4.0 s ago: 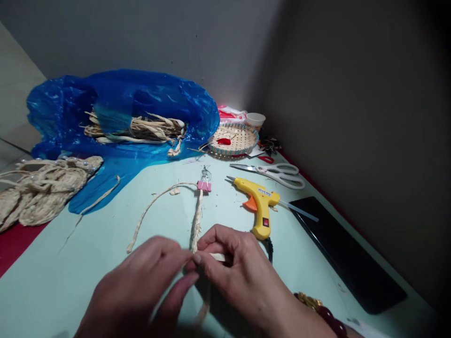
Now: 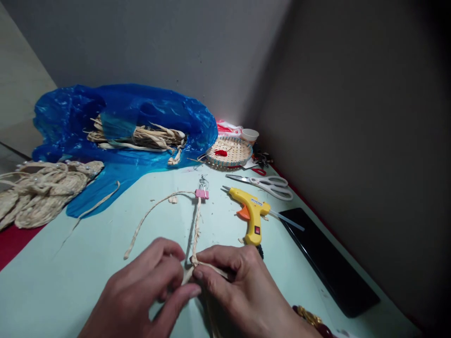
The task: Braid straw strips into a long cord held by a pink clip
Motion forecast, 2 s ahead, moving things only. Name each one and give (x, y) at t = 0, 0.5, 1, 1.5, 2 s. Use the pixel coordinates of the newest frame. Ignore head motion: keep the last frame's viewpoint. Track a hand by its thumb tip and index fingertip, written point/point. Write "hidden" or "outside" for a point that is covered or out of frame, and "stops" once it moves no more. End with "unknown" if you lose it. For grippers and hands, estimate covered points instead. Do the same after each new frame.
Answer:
braided straw cord: (197, 231) (199, 231) (199, 233) (197, 232) (190, 224)
left hand: (194, 275)/(181, 292) (201, 260)/(191, 277) (201, 264)/(192, 280) (203, 266)/(189, 282) (197, 259)/(186, 273)
right hand: (199, 268)/(195, 287) (204, 272)/(202, 292) (215, 277)/(213, 297) (177, 309)/(185, 321) (185, 239)/(191, 253)

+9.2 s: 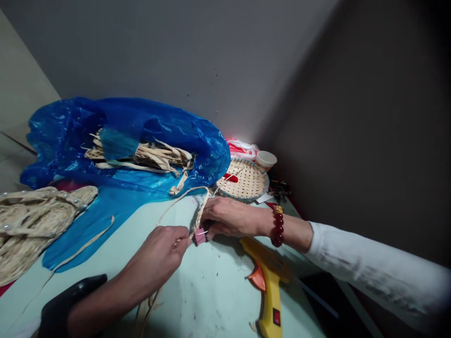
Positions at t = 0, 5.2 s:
pink binder clip: (201, 236) (141, 268)
right hand: (206, 237)/(203, 230) outside

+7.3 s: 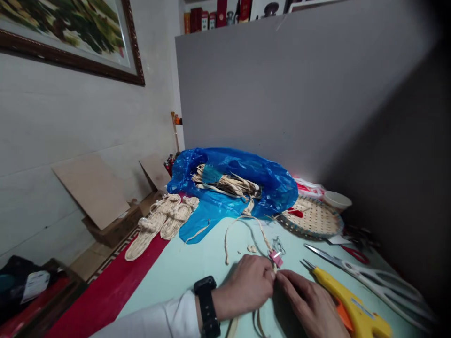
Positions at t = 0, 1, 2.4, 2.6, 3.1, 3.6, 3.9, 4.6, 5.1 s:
braided straw cord: (268, 244) (272, 248) (274, 250) (274, 252) (273, 251) (275, 249) (277, 249) stops
left hand: (267, 275)/(271, 292) (269, 300)/(281, 300) (279, 279)/(275, 288) (284, 279)/(276, 287) (285, 283)/(275, 289) (287, 287)/(278, 292) (295, 289)/(287, 294) (288, 290)/(280, 305) (288, 307)/(278, 325)
right hand: (275, 274)/(272, 285) (288, 287)/(297, 307) (287, 285)/(282, 296) (289, 288)/(284, 302) (296, 318)/(283, 309) (281, 301)/(278, 305) (289, 284)/(281, 286) (287, 287)/(282, 292) (295, 292)/(289, 296)

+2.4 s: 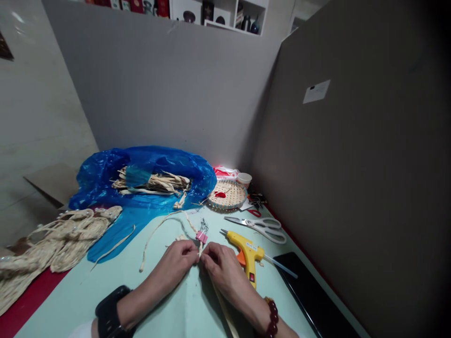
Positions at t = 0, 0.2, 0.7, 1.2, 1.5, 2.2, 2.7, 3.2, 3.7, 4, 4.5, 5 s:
left hand: (199, 253)/(195, 262) (202, 251)/(196, 261) (203, 254)/(195, 263) (203, 257)/(198, 264) (208, 255)/(204, 263) (205, 259)/(199, 274) (204, 272)/(196, 293) (191, 302)/(203, 305) (208, 254)/(201, 252) (207, 258)/(200, 262) (202, 256)/(194, 268) (204, 255)/(198, 270)
right hand: (205, 255)/(202, 266) (206, 257)/(203, 270) (210, 278)/(202, 277) (196, 271)/(196, 275) (205, 254)/(200, 258) (206, 257)/(202, 263) (212, 258)/(206, 263) (209, 261)/(200, 266) (204, 257)/(200, 262) (209, 261)/(202, 270) (214, 262)/(217, 277) (203, 303)/(194, 290)

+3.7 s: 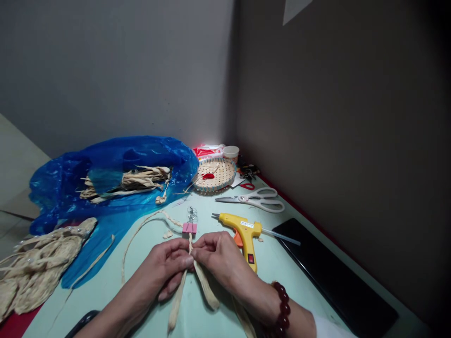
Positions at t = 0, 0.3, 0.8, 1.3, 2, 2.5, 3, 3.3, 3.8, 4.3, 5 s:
left hand: (196, 250)/(190, 247) (196, 254)/(192, 258) (192, 252)/(185, 267) (192, 251)/(188, 269) (194, 255)/(191, 268) (191, 259)/(182, 279) (195, 279)/(195, 300) (201, 290)/(203, 304) (197, 257)/(195, 252) (194, 254)/(187, 264) (193, 252)/(189, 266)
right hand: (193, 253)/(189, 260) (200, 255)/(194, 267) (205, 255)/(211, 272) (199, 303)/(188, 290) (195, 251)/(192, 261) (196, 252)/(195, 267) (199, 258)/(210, 270) (197, 259)/(197, 278) (196, 256)/(189, 276) (199, 261)/(203, 281) (196, 290)/(190, 293)

